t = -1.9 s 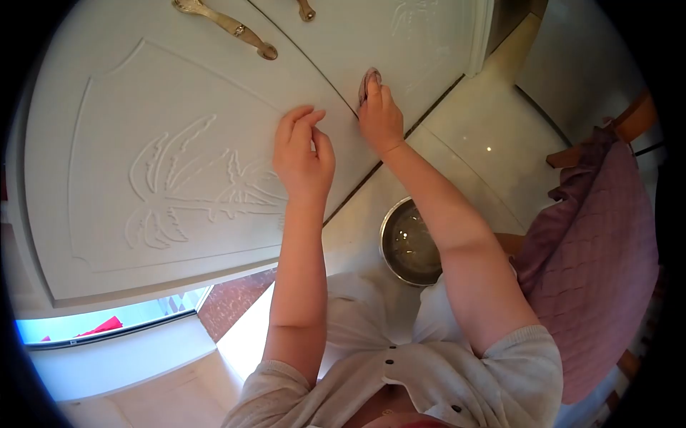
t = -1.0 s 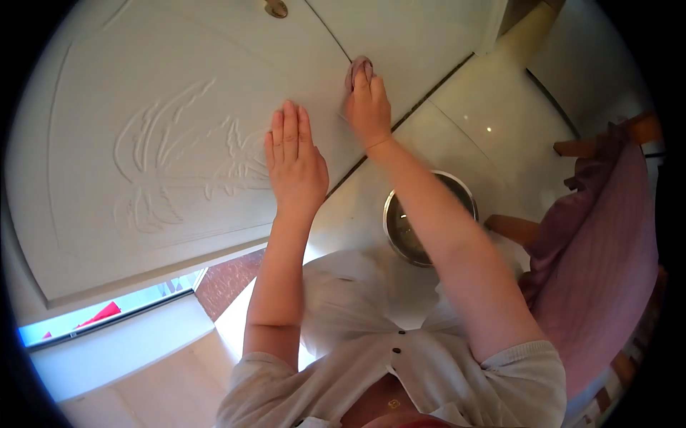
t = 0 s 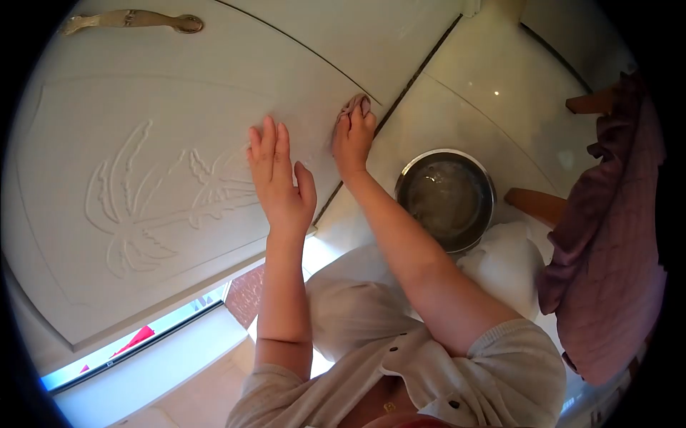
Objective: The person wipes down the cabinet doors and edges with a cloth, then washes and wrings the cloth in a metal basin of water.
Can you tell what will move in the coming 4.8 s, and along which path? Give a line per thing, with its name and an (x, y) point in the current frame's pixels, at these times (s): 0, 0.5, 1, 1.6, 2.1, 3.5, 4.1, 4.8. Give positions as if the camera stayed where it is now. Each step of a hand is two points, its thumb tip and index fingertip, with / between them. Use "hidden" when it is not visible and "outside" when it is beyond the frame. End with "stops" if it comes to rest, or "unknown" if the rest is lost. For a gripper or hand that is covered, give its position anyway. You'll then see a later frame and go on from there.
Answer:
pink cleaning cloth: (354, 110) (351, 60) (358, 65) (367, 78) (356, 65) (354, 52) (378, 69) (346, 53)
left hand: (291, 165)/(284, 124) (305, 156)/(294, 114) stops
right hand: (344, 116)/(352, 98) (349, 74)/(350, 53) (353, 74)/(355, 55) (361, 83)/(362, 69) (355, 72)/(355, 55) (356, 62)/(355, 40) (380, 68)/(379, 59) (344, 63)/(341, 36)

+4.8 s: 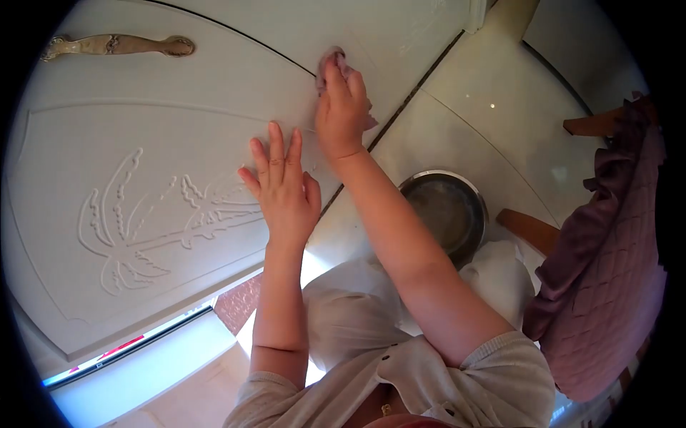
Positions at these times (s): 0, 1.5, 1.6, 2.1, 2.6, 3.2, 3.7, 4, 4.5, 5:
pink cleaning cloth: (334, 73) (359, 112) (344, 108) (360, 120) (357, 121) (311, 133) (321, 140) (305, 134) (288, 146) (303, 192)
left hand: (301, 177)/(298, 133) (299, 183)/(293, 136) (301, 181)/(295, 135) (299, 176)/(294, 132) (294, 183)/(291, 138) (287, 190)/(290, 159) (282, 193)/(285, 163) (280, 193)/(281, 161) (277, 189)/(272, 161) (277, 180)/(283, 182)
right hand: (332, 82)/(330, 54) (358, 110)/(371, 96) (345, 104)/(359, 85) (356, 122)/(365, 109) (351, 127)/(361, 106) (309, 144)/(314, 114) (321, 143)/(324, 115) (303, 146)/(299, 128) (293, 152)/(297, 119) (313, 179)/(300, 149)

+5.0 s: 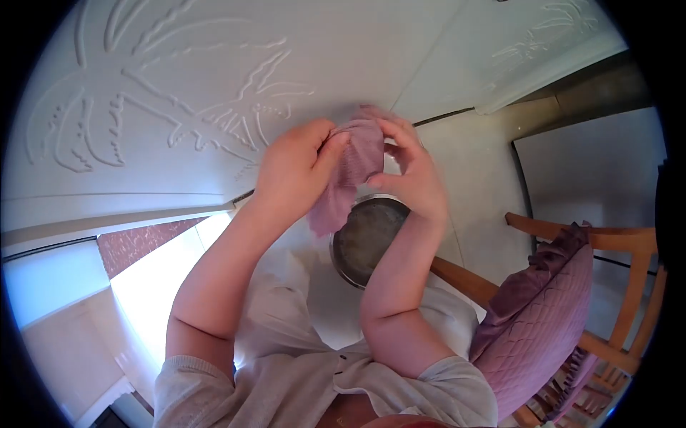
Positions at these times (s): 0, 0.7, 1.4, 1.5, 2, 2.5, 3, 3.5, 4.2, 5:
pink cleaning cloth: (352, 163) (366, 114) (361, 115) (354, 130) (362, 131) (361, 130) (373, 127) (363, 119) (359, 130) (359, 134)
left hand: (341, 136)/(333, 140) (318, 135)/(348, 110) (314, 136)/(340, 98) (311, 137)/(341, 96) (302, 143)/(346, 96) unknown
right hand: (366, 157)/(373, 124) (319, 122)/(348, 103) (348, 119)/(345, 113) (355, 128)/(352, 126) (364, 127)/(361, 118) (358, 127)/(356, 122) (377, 125)/(385, 115) (359, 121)/(363, 111) (360, 129)/(366, 119) (361, 133)/(365, 124)

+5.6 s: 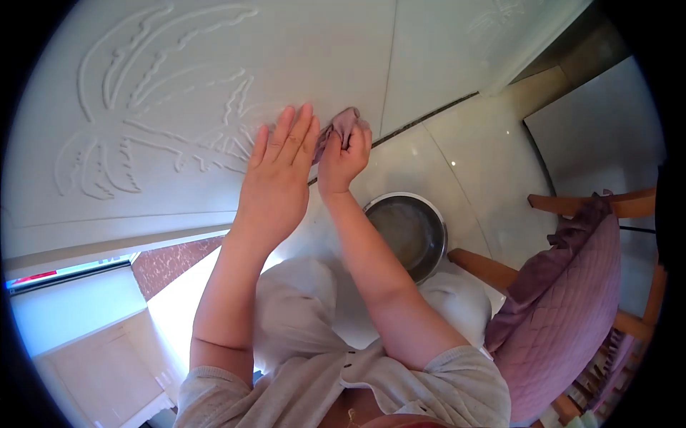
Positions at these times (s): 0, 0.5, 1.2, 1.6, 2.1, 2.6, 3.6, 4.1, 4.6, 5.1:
pink cleaning cloth: (341, 128) (320, 78) (351, 141) (351, 120) (350, 123) (356, 123) (337, 97) (324, 70) (283, 81) (335, 117)
left hand: (287, 168)/(315, 119) (267, 169)/(292, 111) (274, 173)/(307, 122) (290, 169)/(324, 122) unknown
right hand: (336, 131)/(342, 123) (302, 91)/(310, 71) (351, 139)/(360, 129) (347, 124)/(353, 109) (347, 127)/(352, 108) (354, 117)/(367, 103) (323, 96)/(328, 82) (308, 78)/(317, 58) (263, 82)/(264, 81) (331, 111)/(330, 113)

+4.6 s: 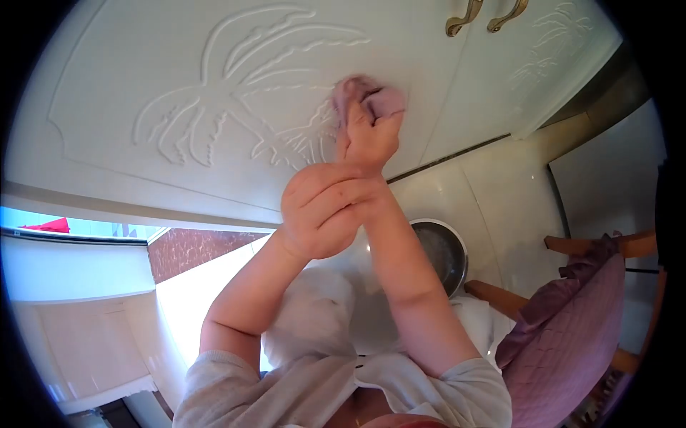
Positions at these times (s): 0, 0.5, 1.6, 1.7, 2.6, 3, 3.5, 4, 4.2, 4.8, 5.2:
pink cleaning cloth: (367, 100) (393, 139) (293, 120) (300, 145) (246, 171) (211, 188) (218, 213) (206, 222) (220, 219) (262, 213) (247, 204)
left hand: (355, 194)/(374, 200) (345, 180)/(359, 143) (285, 211)/(276, 178) (283, 210)/(263, 175) (256, 230)/(257, 205) (216, 247)/(220, 240) (256, 281)/(251, 256) (233, 254)/(210, 234) (228, 249)/(208, 229) (237, 244)/(211, 226) (239, 243)/(210, 226)
right hand: (351, 96)/(350, 96) (391, 133)/(389, 135) (273, 122)/(276, 113) (288, 140)/(288, 138) (225, 170)/(230, 167) (192, 192)/(199, 195) (205, 215)/(220, 221) (189, 220)/(203, 227) (202, 225)/(217, 227) (250, 211)/(253, 214) (231, 203)/(236, 206)

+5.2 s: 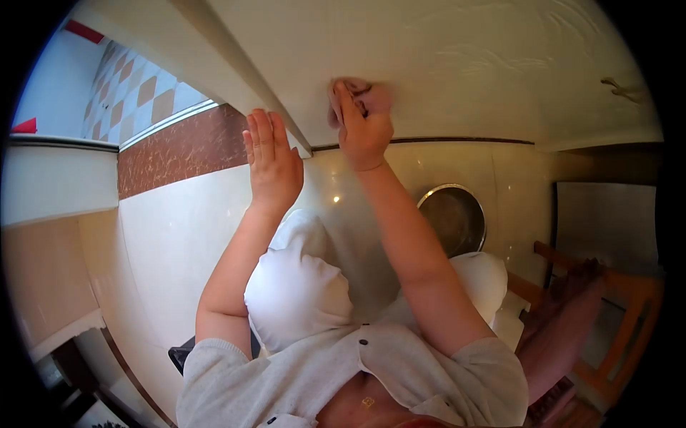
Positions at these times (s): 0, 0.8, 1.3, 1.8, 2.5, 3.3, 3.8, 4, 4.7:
pink cleaning cloth: (360, 100) (401, 107) (405, 109) (418, 119) (448, 117) (409, 117) (433, 128) (441, 121) (436, 133)
right hand: (339, 90)/(335, 98) (406, 92)/(406, 104) (401, 102)/(407, 109) (415, 118)/(429, 98) (457, 114)/(473, 102) (416, 119)/(423, 107) (441, 124)/(454, 113) (417, 115)/(443, 106) (438, 131)/(437, 128)

